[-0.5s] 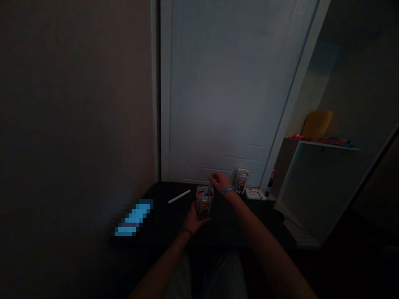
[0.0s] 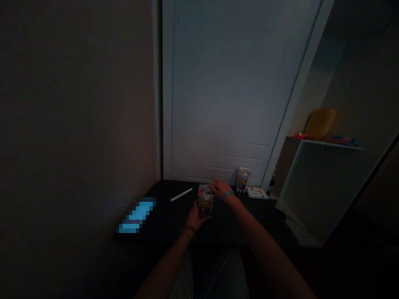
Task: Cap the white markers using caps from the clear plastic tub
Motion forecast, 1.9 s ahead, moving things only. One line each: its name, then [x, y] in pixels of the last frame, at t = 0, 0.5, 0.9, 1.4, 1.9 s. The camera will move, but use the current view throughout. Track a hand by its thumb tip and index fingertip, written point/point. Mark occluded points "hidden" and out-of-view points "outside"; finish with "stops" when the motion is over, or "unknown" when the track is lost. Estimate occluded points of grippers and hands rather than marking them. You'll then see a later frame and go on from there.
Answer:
white marker: [181, 195] [181, 195] [183, 195] [184, 197] [196, 213]
left hand: [210, 217]/[201, 200] [192, 216]/[194, 198] [179, 203]/[179, 195] [177, 202]/[180, 200] [182, 214]/[186, 224]
right hand: [210, 187]/[209, 186] [226, 203]/[222, 199] [222, 204]/[217, 201] [224, 203]/[219, 201] [229, 216]/[232, 203]

